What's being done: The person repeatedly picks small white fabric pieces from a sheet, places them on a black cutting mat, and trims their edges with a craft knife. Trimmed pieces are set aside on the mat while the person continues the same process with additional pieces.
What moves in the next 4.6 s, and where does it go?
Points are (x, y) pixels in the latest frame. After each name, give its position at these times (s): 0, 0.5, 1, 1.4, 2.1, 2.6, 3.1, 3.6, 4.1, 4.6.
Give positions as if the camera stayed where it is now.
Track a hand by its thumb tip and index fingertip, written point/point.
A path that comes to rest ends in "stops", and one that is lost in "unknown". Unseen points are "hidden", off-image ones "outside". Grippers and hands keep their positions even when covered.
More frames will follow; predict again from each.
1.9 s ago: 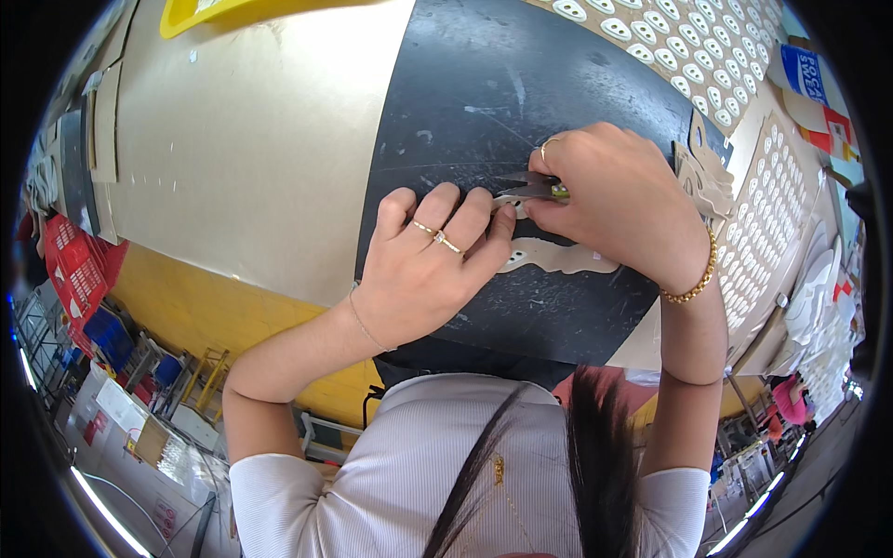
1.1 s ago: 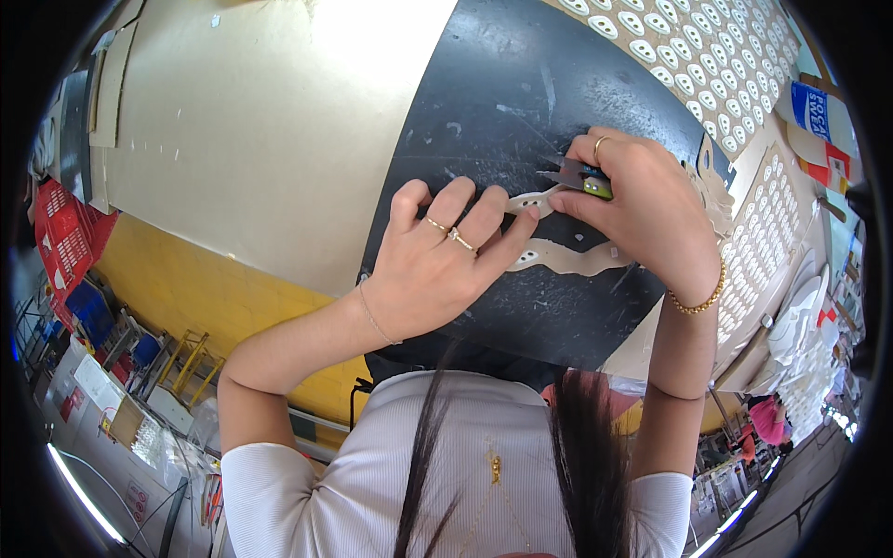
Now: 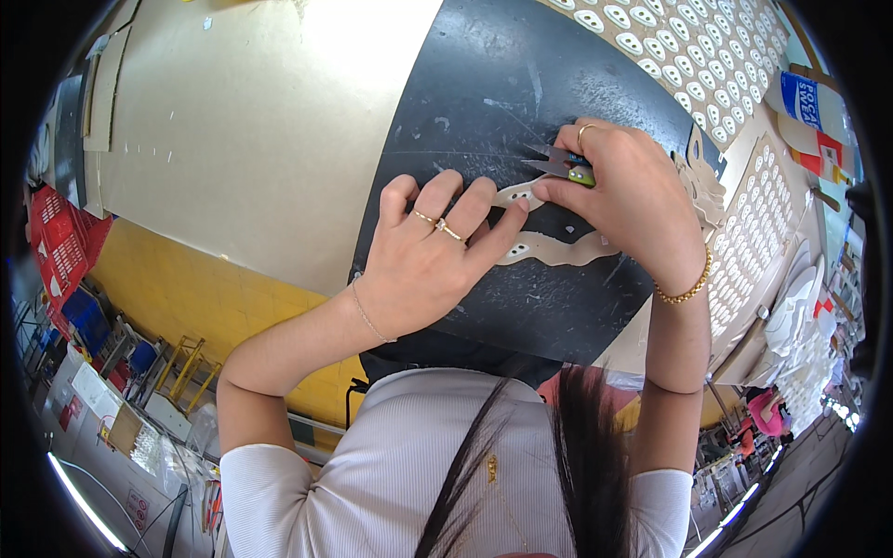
green-handled thread snips: (564, 166) (558, 165) hidden hidden hidden hidden hidden hidden (606, 250) (653, 339)
beige U-shaped fabric piece: (565, 251) (563, 248) (573, 203) (574, 200) (575, 198) (572, 194) (569, 196) (570, 221) (560, 231) (566, 328)
right hand: (542, 187)/(575, 160) (553, 177)/(559, 150) (549, 253)/(523, 201) (542, 248)/(521, 189) (541, 238)/(510, 184) (558, 242)/(534, 195) (554, 250)/(520, 196) (639, 241)/(642, 200) (582, 242)/(596, 232) (614, 321)/(644, 301)

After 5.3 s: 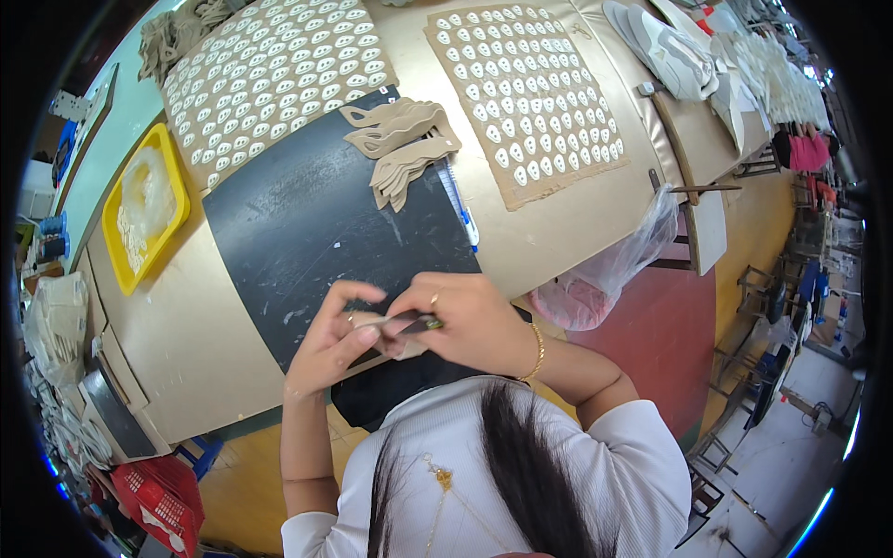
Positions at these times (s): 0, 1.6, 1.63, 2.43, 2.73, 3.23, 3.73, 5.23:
green-handled thread snips: (417, 322) (534, 192) (535, 192) (531, 191) (530, 190) (531, 188) (532, 187) (540, 196)
beige U-shaped fabric piece: (384, 328) (536, 254) (536, 254) (536, 254) (536, 254) (536, 254) (536, 254) (532, 260)
left hand: (374, 328)/(378, 290) (393, 182)/(378, 171) (393, 182)/(377, 172) (391, 179)/(382, 180) (386, 188)/(378, 187) (382, 195)/(371, 196) (371, 210)/(360, 211) (509, 248)/(508, 205)
right hand: (402, 333)/(402, 309) (537, 198)/(542, 192) (536, 199)/(542, 194) (533, 202)/(526, 180) (535, 201)/(526, 184) (536, 197)/(526, 179) (536, 197)/(537, 183) (531, 198)/(536, 181)

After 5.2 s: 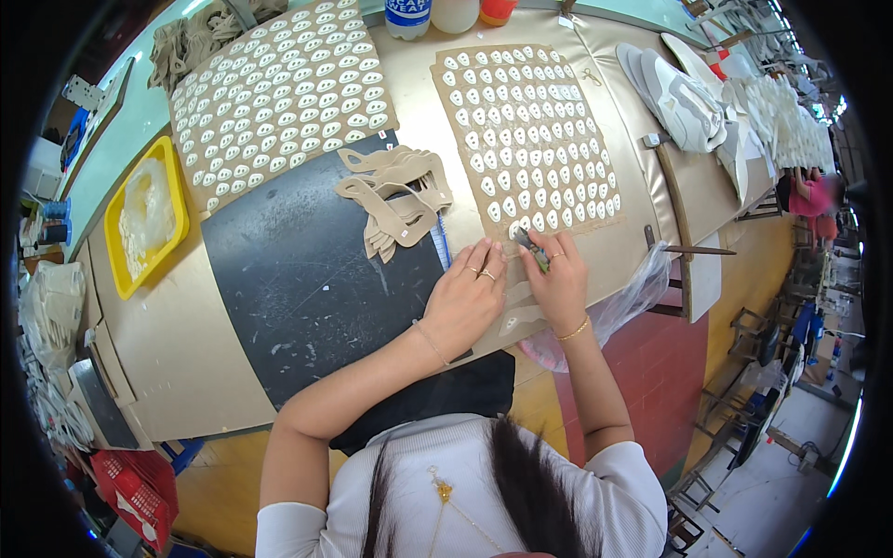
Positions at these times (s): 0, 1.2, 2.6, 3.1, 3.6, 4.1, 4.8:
green-handled thread snips: (533, 248) (541, 267) (522, 227) (499, 201) (470, 170) (432, 133) (396, 195)
beige U-shaped fabric piece: (400, 199) (400, 199) (400, 199) (400, 199) (400, 199) (400, 199) (384, 208)
small white two-hole eyelet piece: (515, 230) (515, 230) (494, 229) (340, 309) (328, 310) stops
left hand: (497, 297)/(500, 255) (487, 312)/(487, 280) (412, 323)/(416, 306) (332, 334)/(322, 325) (343, 333)/(338, 311) (341, 326)/(336, 313) (311, 322)/(301, 306)
right hand: (524, 249)/(531, 233) (521, 265)/(532, 245) (516, 238)/(514, 226) (376, 303)/(374, 297) (342, 302)/(354, 293) (396, 158)/(404, 138) (383, 198)/(380, 182)

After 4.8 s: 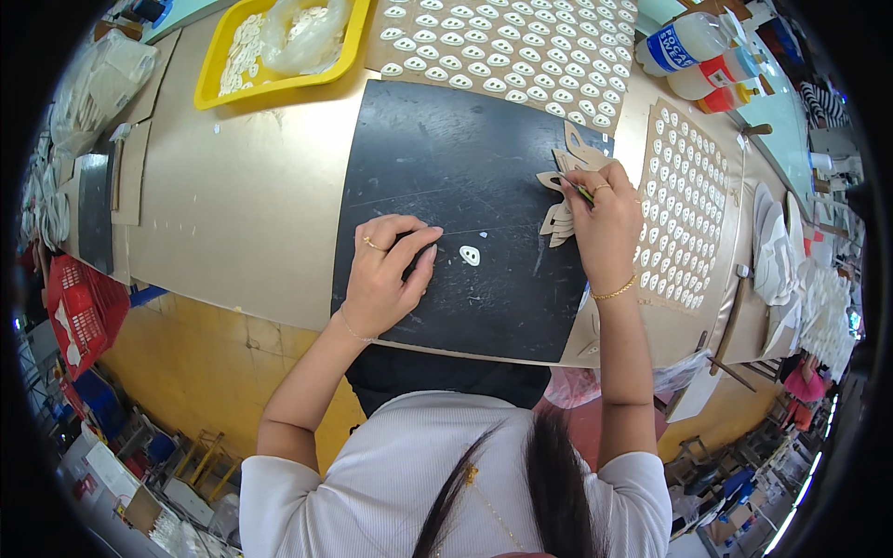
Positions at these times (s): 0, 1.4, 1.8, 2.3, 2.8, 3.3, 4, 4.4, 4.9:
green-handled thread snips: (580, 191) (497, 261) (495, 262) (515, 278) (511, 284) (501, 286) (509, 290) (484, 341) (475, 333)
beige U-shaped fabric piece: (565, 195) (519, 259) (518, 259) (510, 269) stops
left hand: (428, 253)/(436, 233) (432, 288)/(452, 258) (432, 289)/(456, 258) (433, 293)/(459, 257) (439, 289)/(456, 259) (439, 290)/(453, 264) (439, 296)/(459, 269) stops
right hand: (566, 185)/(573, 171) (479, 254)/(490, 257) (479, 257)/(491, 258) (491, 274)/(505, 280) (487, 279)/(501, 286) (486, 283)/(501, 289) (495, 286)/(502, 284) (499, 322)/(492, 318) (493, 318)/(491, 314)

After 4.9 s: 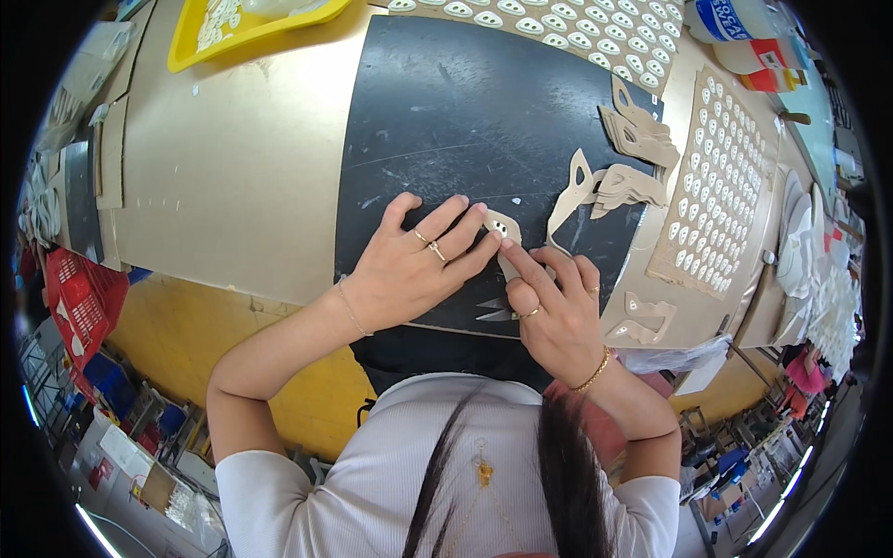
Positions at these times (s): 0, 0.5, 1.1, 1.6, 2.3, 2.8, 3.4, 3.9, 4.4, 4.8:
green-handled thread snips: (500, 311) (500, 307) (504, 291) (526, 298) (519, 306) (511, 305) (523, 303) (508, 304) (514, 285) (606, 110)
beige U-shaped fabric piece: (534, 243) (534, 243) (532, 235) (536, 240) (533, 242) (535, 242) (535, 243) (533, 240) (533, 236) (552, 237)
left hand: (463, 263)/(486, 237) (464, 264)/(490, 236) (461, 263)/(490, 234) (456, 258)/(489, 225) (462, 253)/(488, 225) (461, 261)/(488, 234) (455, 261)/(490, 237) (462, 265)/(491, 241) (464, 259)/(493, 236) (470, 248)/(500, 214)
right hand: (519, 295)/(518, 291) (524, 290)/(520, 284) (521, 275)/(514, 262) (532, 279)/(526, 269) (525, 286)/(520, 275) (519, 286)/(516, 278) (523, 286)/(520, 277) (524, 287)/(519, 272) (530, 272)/(519, 252) (571, 109)/(596, 82)

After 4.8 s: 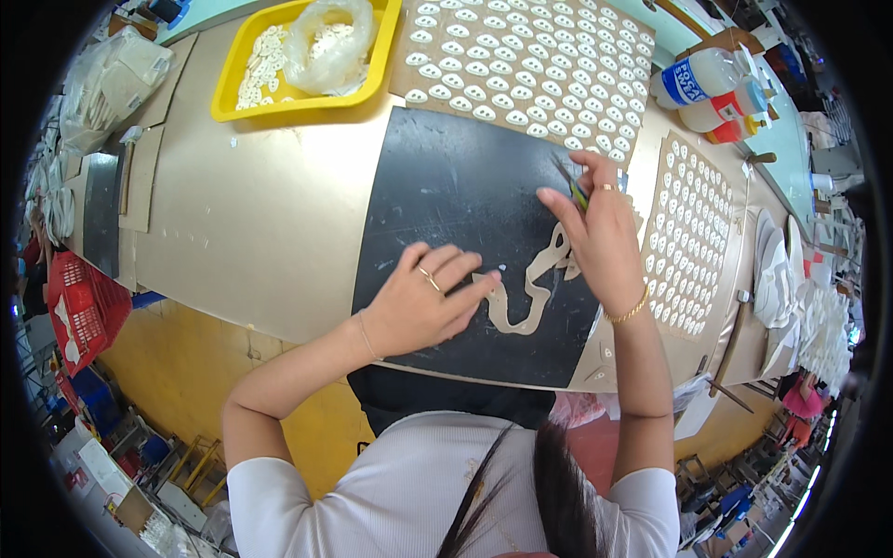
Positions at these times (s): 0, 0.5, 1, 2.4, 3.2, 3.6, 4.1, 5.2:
green-handled thread snips: (575, 190) (479, 110) hidden (505, 257) (519, 225) (520, 173) (602, 254) (572, 281)
small white two-hole eyelet piece: hidden (462, 106) (462, 106) (483, 224) stops
left hand: (464, 307)/(489, 278) (463, 152)/(460, 128) (470, 148)/(464, 132) (468, 247)/(474, 223) (473, 234)/(467, 207) (474, 229)/(463, 202) (472, 230)/(460, 207) (481, 261)/(490, 223)
right hand: (547, 191)/(568, 165) (502, 125)/(491, 105) (495, 119)/(492, 110) (498, 262)/(506, 239) (525, 236)/(527, 212) (496, 177)/(503, 148) (570, 250)/(589, 237) (549, 283)/(555, 273)

